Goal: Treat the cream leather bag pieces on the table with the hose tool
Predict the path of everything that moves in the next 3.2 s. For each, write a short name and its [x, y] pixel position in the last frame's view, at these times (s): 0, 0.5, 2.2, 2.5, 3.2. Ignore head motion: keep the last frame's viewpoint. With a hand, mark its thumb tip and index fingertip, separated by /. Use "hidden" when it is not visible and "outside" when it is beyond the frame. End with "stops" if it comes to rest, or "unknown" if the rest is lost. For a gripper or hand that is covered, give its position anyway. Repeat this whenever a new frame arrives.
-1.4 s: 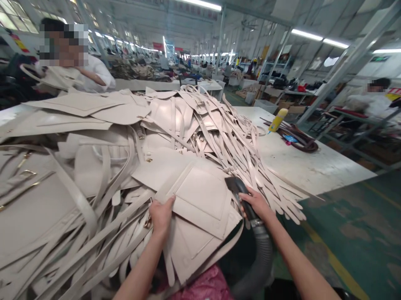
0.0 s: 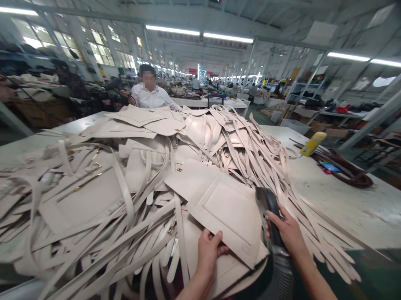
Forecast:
black hose tool: [272, 212] [233, 228] hidden hidden [281, 241]
cream leather bag piece with straps: [222, 207] [225, 206] [238, 175] [215, 198] [208, 202]
left hand: [222, 231]/[220, 227] [192, 212]/[187, 205] [254, 200]/[254, 204] [233, 225]/[241, 221] [226, 231]/[233, 223]
right hand: [266, 210]/[272, 201] [238, 249]/[238, 221] unknown

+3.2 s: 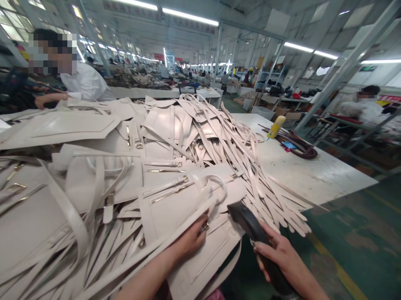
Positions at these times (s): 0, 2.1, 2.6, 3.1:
black hose tool: [252, 228] [163, 233] [157, 230] [200, 240]
cream leather bag piece with straps: [182, 204] hidden hidden [200, 231]
right hand: [254, 242]/[252, 220] [165, 251]/[158, 227] [153, 233]/[153, 210] [201, 261]/[205, 225]

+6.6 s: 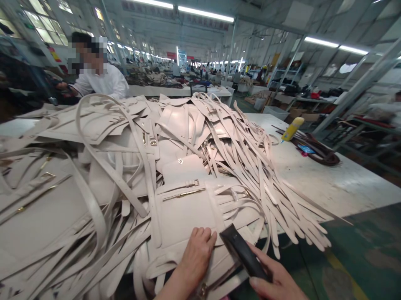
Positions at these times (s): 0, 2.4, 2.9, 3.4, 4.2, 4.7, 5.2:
black hose tool: [243, 253] [163, 224] [171, 295] [225, 223] outside outside [263, 269]
cream leather bag piece with straps: [187, 218] hidden hidden [188, 230] [196, 234] [195, 231] [194, 235]
right hand: [254, 277]/[243, 244] [164, 245]/[162, 214] outside/[165, 277] [227, 247]/[227, 210] outside outside/[180, 289] outside/[261, 256]

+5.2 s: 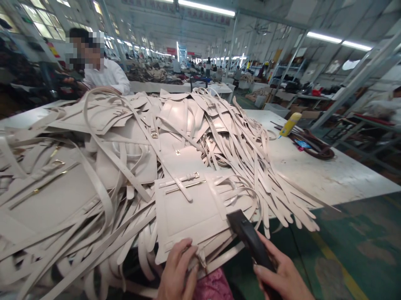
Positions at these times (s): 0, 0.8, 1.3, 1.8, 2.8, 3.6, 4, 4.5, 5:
black hose tool: [251, 240] [272, 238] [264, 240] [255, 242] [188, 191] [190, 178] [199, 167] [187, 227] [158, 216]
cream leather bag piece with straps: [191, 212] [189, 209] [182, 205] [184, 228] [191, 227] [192, 227] [194, 219] [191, 219] [189, 216]
left hand: [195, 263]/[199, 243] [205, 235]/[213, 220] [202, 150]/[199, 155] [171, 197]/[166, 203] [171, 205]/[173, 200] [172, 208]/[171, 204] [175, 186]/[173, 186] [135, 210]/[139, 205] [131, 218]/[129, 210]
right hand: [253, 265]/[250, 232] [274, 257]/[278, 233] unknown

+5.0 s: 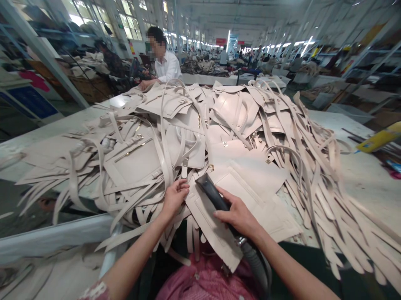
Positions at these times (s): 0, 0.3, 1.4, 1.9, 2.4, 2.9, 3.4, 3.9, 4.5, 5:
black hose tool: [216, 198] [267, 226] hidden hidden hidden [241, 197] [229, 189] [269, 196] [306, 183] [318, 237]
cream leather bag piece with straps: [229, 207] [225, 205] [244, 196] [188, 108] [176, 121] stops
cream leather bag piece with straps: [279, 221] [279, 221] [279, 221] [279, 221] [279, 221] [279, 221] [279, 221] [250, 197] [259, 187] [261, 187]
left hand: [189, 191]/[186, 184] [217, 251]/[222, 267] [239, 170]/[235, 166] [187, 29]/[182, 31] [235, 228]/[243, 216] [245, 236]/[245, 213] [244, 232]/[248, 213] [239, 230]/[245, 218] [231, 203]/[236, 193] [233, 204]/[238, 192]
right hand: [219, 215]/[215, 188] [273, 255]/[266, 216] unknown

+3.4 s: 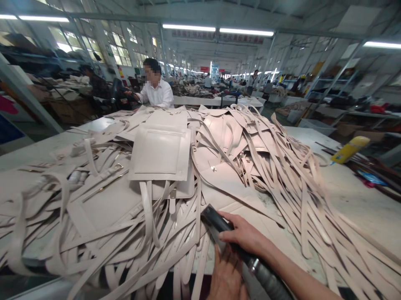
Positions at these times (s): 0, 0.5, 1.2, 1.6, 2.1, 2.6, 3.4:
black hose tool: [222, 227] [266, 229] [300, 210] [326, 278] [311, 254] [310, 268] [263, 282]
cream leather bag piece with straps: [238, 238] [241, 238] [240, 224] [239, 221] stops
left hand: [245, 279]/[247, 252] [238, 277]/[245, 259] [227, 240]/[231, 226] [229, 240]/[233, 225] [228, 241]/[233, 226] [224, 245]/[233, 230] [223, 244]/[233, 232]
right hand: [220, 234]/[212, 217] [266, 231]/[258, 215] [298, 209]/[291, 202] [339, 291]/[318, 258] [317, 263]/[308, 243] [320, 275]/[305, 250] outside/[256, 265]

